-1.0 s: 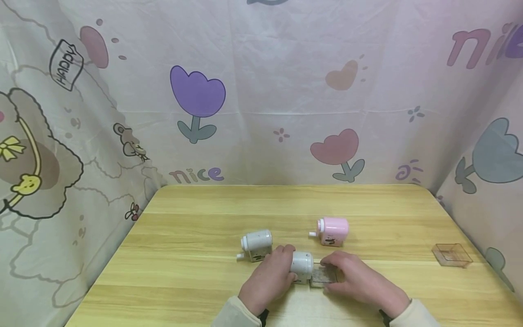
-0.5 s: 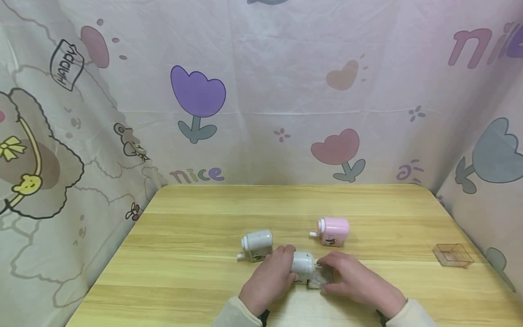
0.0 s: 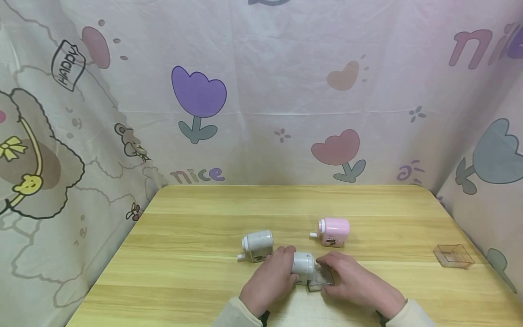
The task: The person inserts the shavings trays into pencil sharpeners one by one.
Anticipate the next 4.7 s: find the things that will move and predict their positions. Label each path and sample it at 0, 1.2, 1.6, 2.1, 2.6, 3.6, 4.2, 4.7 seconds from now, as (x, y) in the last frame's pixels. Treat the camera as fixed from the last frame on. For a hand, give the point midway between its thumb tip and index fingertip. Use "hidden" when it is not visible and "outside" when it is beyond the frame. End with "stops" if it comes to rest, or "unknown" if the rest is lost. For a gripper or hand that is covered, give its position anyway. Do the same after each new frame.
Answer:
right hand: (315, 278) (313, 277) (312, 276) (310, 276) (308, 277) (306, 267) stops

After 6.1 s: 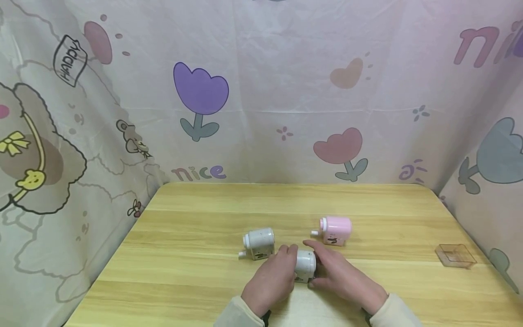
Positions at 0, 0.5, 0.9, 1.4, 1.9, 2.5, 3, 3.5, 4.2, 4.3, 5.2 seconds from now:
grey pencil sharpener: (304, 265) (304, 265) (303, 265) (303, 265) (304, 265) (304, 265) (304, 266) (304, 265) (303, 263) (300, 259) (299, 242)
left hand: (289, 267) (288, 266) (289, 267) (289, 266) (289, 267) (290, 267) (290, 266) (289, 267) (288, 264) (287, 260) (288, 237)
right hand: (303, 266) (302, 266) (302, 266) (301, 266) (301, 266) (301, 265) (300, 264) (299, 264) (304, 265) (311, 264) (412, 240)

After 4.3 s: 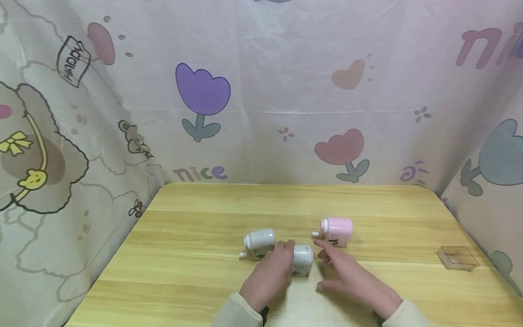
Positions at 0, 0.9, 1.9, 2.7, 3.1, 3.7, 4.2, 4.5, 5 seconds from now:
grey pencil sharpener: (301, 260) (301, 242) (297, 238) stops
clear pinkish shavings tray: (458, 258) hidden (453, 257) (443, 258) (414, 253) (364, 267) (352, 274) (351, 275) (349, 277)
left hand: (288, 261) (289, 238) (292, 281) (288, 288) (288, 290) (288, 291) (291, 289) (301, 280) (323, 238)
right hand: (313, 265) (414, 241) (445, 253) (448, 260) (413, 257) (363, 270) (350, 276) (349, 280) (347, 281)

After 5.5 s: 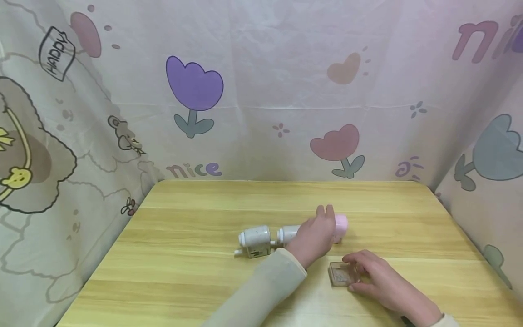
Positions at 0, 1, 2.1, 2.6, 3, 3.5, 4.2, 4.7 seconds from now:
pink pencil sharpener: (337, 227) (336, 227) (330, 255) (312, 276) (307, 276) (308, 277) (307, 275) (307, 271)
left hand: (327, 221) (327, 227) (318, 257) (295, 279) (291, 281) (295, 282) (291, 279) (291, 274)

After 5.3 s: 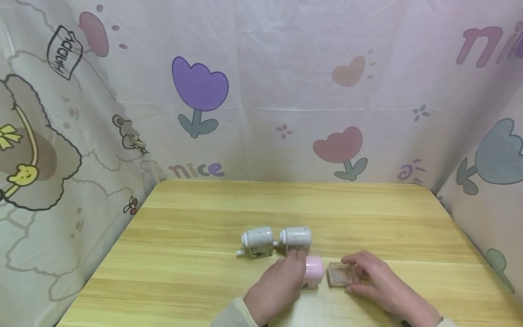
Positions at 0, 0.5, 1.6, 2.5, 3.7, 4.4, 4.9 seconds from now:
clear pinkish shavings tray: (343, 274) (340, 277) (329, 280) (326, 277) (323, 279) hidden hidden
right hand: (341, 278) (337, 281) (326, 282) (322, 279) (315, 282) (314, 278) (313, 278)

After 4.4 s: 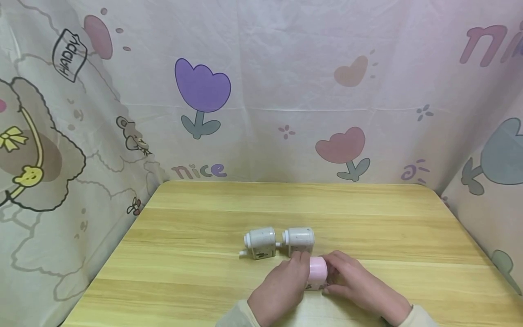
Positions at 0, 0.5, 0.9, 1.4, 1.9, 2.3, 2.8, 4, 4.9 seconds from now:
pink pencil sharpener: (315, 272) (315, 273) (316, 273) (316, 274) (316, 274) (316, 273) (315, 274) (318, 274) (350, 254)
left hand: (297, 275) (297, 275) (298, 278) (298, 279) (298, 277) (298, 277) (298, 277) (302, 277) (335, 256)
right hand: (317, 279) (316, 279) (314, 281) (312, 281) (312, 279) (311, 278) (310, 276) (321, 277) (353, 273)

